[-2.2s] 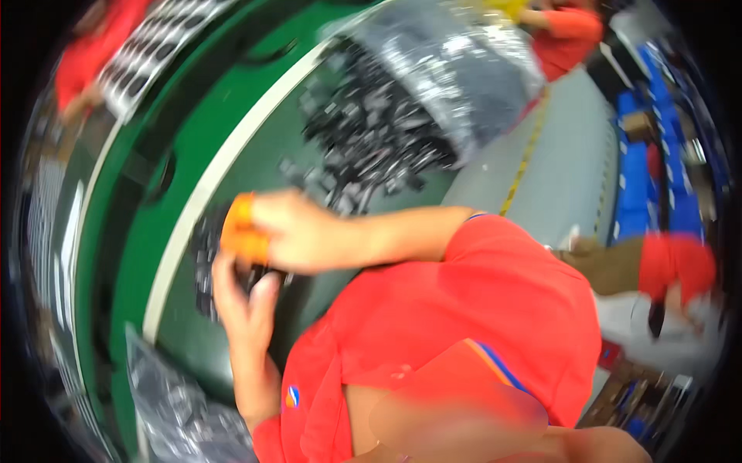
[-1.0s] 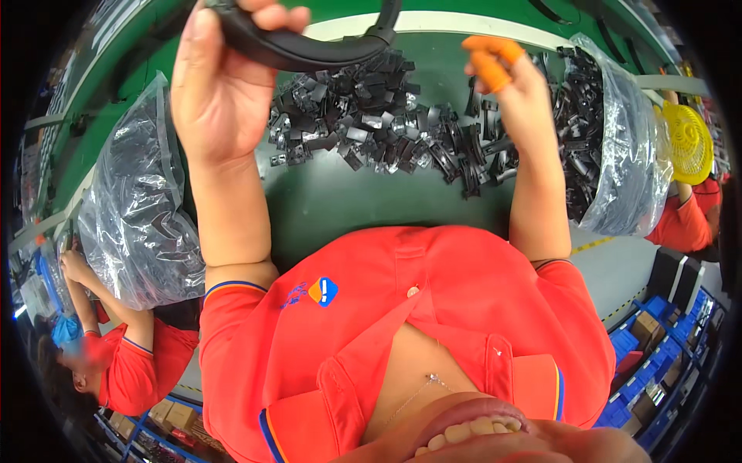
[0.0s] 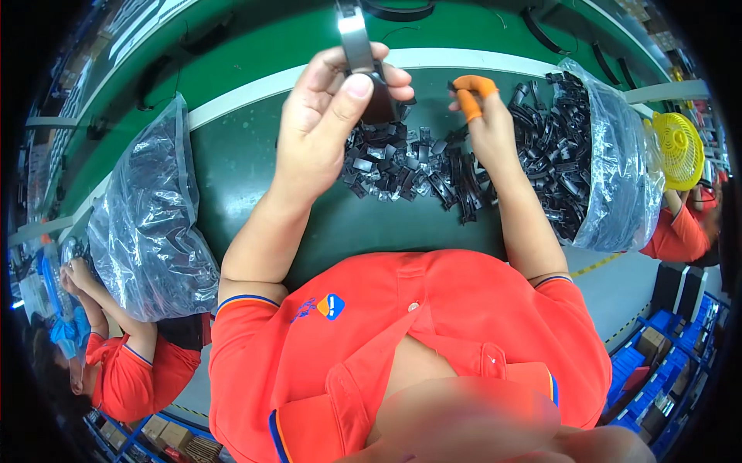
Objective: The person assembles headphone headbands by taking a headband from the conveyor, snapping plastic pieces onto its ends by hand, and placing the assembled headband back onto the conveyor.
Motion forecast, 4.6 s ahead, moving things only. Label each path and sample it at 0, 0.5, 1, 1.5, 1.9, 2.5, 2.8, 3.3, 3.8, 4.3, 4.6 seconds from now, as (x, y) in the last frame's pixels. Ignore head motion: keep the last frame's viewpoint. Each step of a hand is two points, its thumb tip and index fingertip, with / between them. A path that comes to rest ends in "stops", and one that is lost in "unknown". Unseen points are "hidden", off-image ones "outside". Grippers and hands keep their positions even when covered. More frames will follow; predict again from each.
black headphone headband: (373, 98) (410, 109) (409, 120) (429, 138) (414, 134) (415, 131) (417, 135) (433, 132) (447, 165) (458, 162) (449, 160)
small black plastic cap: (453, 88) (460, 99) (433, 111) hidden hidden hidden hidden hidden hidden hidden hidden
left hand: (363, 78)/(380, 51) (419, 122)/(419, 84) (424, 131)/(421, 94) (441, 156)/(440, 120) (428, 140)/(429, 123) (417, 137)/(432, 125) (408, 138)/(418, 130) (387, 132)/(434, 132) (479, 195)/(470, 146) (485, 185)/(469, 163) (483, 187)/(467, 158)
right hand: (458, 99)/(456, 89) (477, 101)/(467, 81) (436, 123)/(445, 98) (440, 125)/(423, 97) (431, 127)/(419, 105) (399, 152)/(403, 103) (405, 162)/(403, 110) (413, 162)/(410, 120) (437, 173)/(446, 135) (443, 170)/(450, 138) (436, 170)/(441, 140)

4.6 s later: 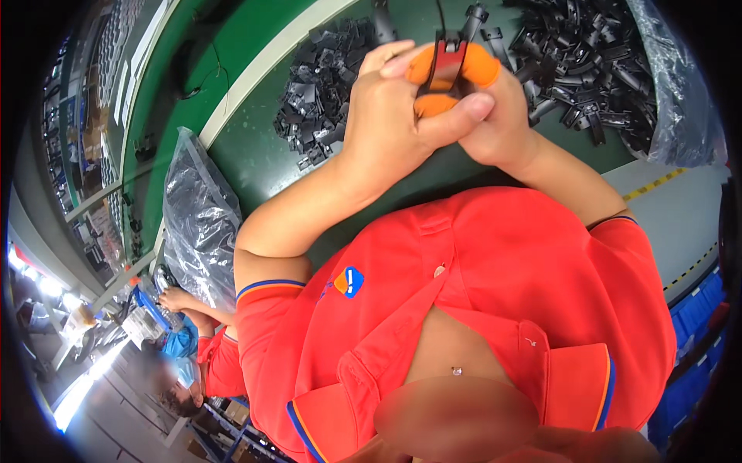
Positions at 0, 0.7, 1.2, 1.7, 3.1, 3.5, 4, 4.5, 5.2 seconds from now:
black headphone headband: (429, 90) (450, 61) (443, 71) (380, 83) (189, 4) stops
black headphone headband: hidden hidden hidden hidden outside outside (174, 70) (319, 144) (401, 132)
curved black plastic piece: hidden hidden hidden hidden hidden (464, 33) (439, 27) outside (381, 49)
left hand: (489, 112)/(462, 76) (503, 95)/(484, 66) (498, 140)/(503, 74) (520, 100)/(482, 68) outside outside (128, 81)/(106, 67) (215, 121)/(257, 73) (294, 77)/(341, 47)
right hand: (427, 104)/(416, 67) (449, 86)/(437, 48) (451, 97)/(441, 35) (459, 81)/(446, 51) (484, 39)/(464, 25) (479, 40)/(468, 29) (443, 39)/(440, 21) outside (430, 30)/(399, 4)

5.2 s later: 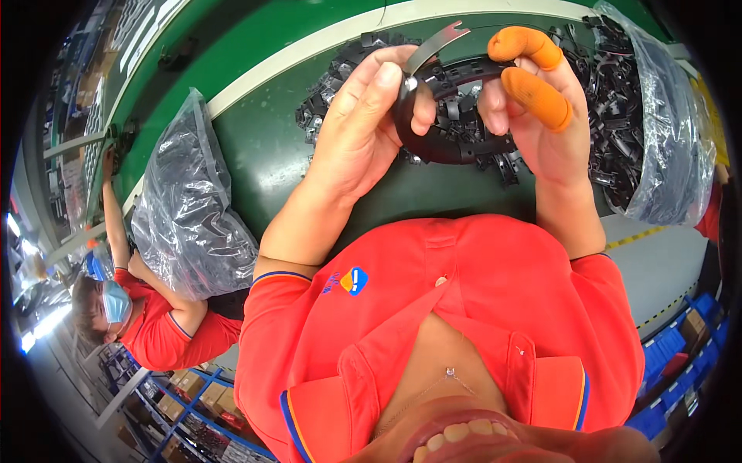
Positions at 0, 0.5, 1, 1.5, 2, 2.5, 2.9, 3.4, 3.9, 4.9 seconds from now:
black headphone headband: (427, 148) (432, 148) (431, 153) (429, 141) (423, 105) (445, 110) (433, 130) (440, 150) (362, 78) (343, 72)
curved black plastic piece: (466, 72) (465, 82) (475, 81) (467, 75) (453, 82) (470, 84) (460, 119) hidden hidden hidden
left hand: (386, 64)/(424, 57) (407, 74)/(445, 70) (407, 76)/(445, 80) (409, 72)/(434, 76) (416, 74)/(435, 95) (449, 103)/(446, 105) (445, 133)/(454, 102) (441, 131)/(472, 123) (292, 33)/(327, 7) (267, 48)/(301, 9)
right hand: (514, 73)/(491, 43) (499, 76)/(482, 46) (536, 36)/(462, 23) (506, 49)/(480, 42) (502, 59)/(443, 52) (472, 80)/(450, 72) (487, 86)/(470, 77) (497, 77)/(474, 70) (556, 43)/(546, 32) (465, 62)/(463, 44)

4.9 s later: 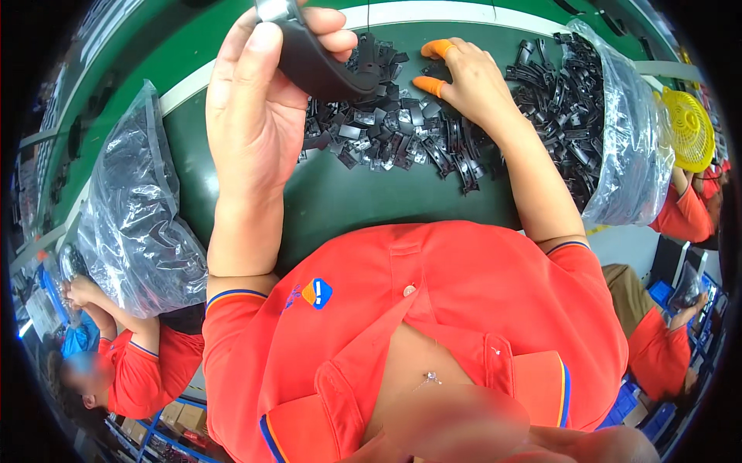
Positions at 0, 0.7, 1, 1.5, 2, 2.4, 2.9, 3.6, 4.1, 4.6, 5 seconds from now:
black headphone headband: (322, 72) (342, 78) (357, 79) (405, 83) (421, 102) (408, 114) (423, 120) (438, 114) (435, 148) (454, 137) (457, 135)
small black plastic cap: hidden hidden (459, 65) (440, 83) hidden hidden hidden hidden hidden hidden hidden
left hand: (244, 36)/outside (312, 46)/(338, 10) (329, 47)/(356, 13) (411, 98)/(404, 50) (424, 117)/(420, 76) (423, 126)/(425, 92) (441, 128)/(443, 102) (434, 109)/(453, 97) (475, 202)/(474, 133) (495, 181)/(475, 130) (479, 157)/(492, 113)
right hand: (432, 71)/(433, 53) (461, 61)/(467, 44) (454, 68)/(459, 51) (466, 84)/(460, 57) (457, 68)/(421, 43) (427, 104)/(411, 67) (456, 103)/(428, 77) (420, 138)/(425, 76) (435, 155)/(436, 117) (451, 146)/(450, 112) (504, 141)/(487, 69)

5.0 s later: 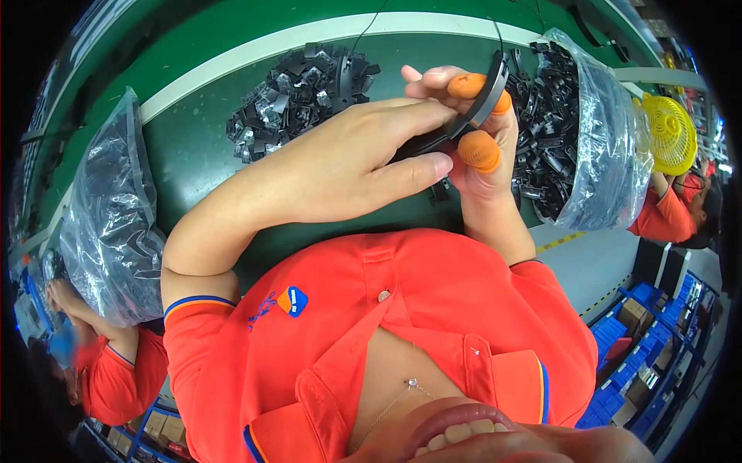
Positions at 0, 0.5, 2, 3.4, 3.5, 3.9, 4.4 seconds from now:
black headphone headband: (420, 144) (435, 140) outside outside outside outside (143, 27)
left hand: (442, 164)/(457, 121) (448, 160)/(446, 142) outside outside outside outside outside
right hand: (467, 148)/(452, 77) (466, 142)/(445, 95) (537, 86)/(545, 68) (483, 50)/(489, 37) (497, 20)/(504, 9) (509, 7)/(513, 0) (515, 35)/(520, 16)

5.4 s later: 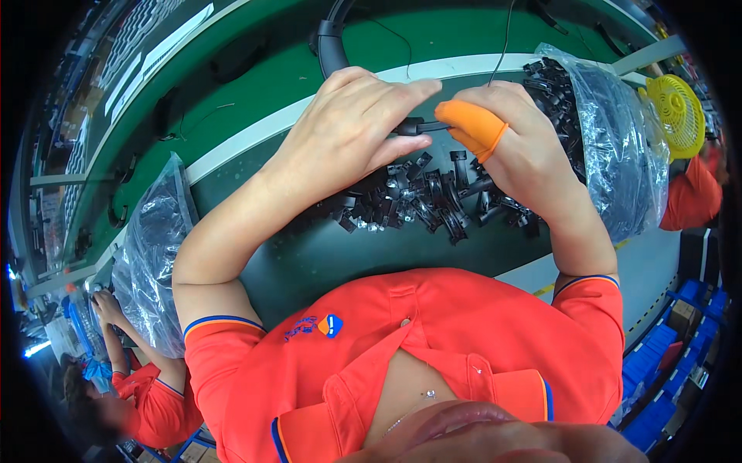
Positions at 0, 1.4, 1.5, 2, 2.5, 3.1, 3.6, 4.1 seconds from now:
black headphone headband: (336, 64) (185, 94) stops
black headphone headband: hidden (339, 5) (306, 0) (294, 125) (379, 182) (383, 197) (383, 202) (390, 193)
curved black plastic piece: hidden (468, 102) (477, 96) (467, 110) (430, 143) (415, 143) stops
left hand: (423, 135)/(426, 105) (336, 13)/(318, 1) (312, 3)/outside (273, 79)/(279, 52) (363, 143)/(395, 130) (372, 139)/(398, 133) (366, 139)/(394, 141) (375, 145)/(392, 142)
right hand: (471, 136)/(461, 113) (478, 115)/(485, 102) (483, 108)/(491, 97) (500, 105)/(476, 94) (464, 130)/(444, 117) (436, 138)/(426, 119) (459, 118)/(430, 110) (454, 118)/(436, 119)

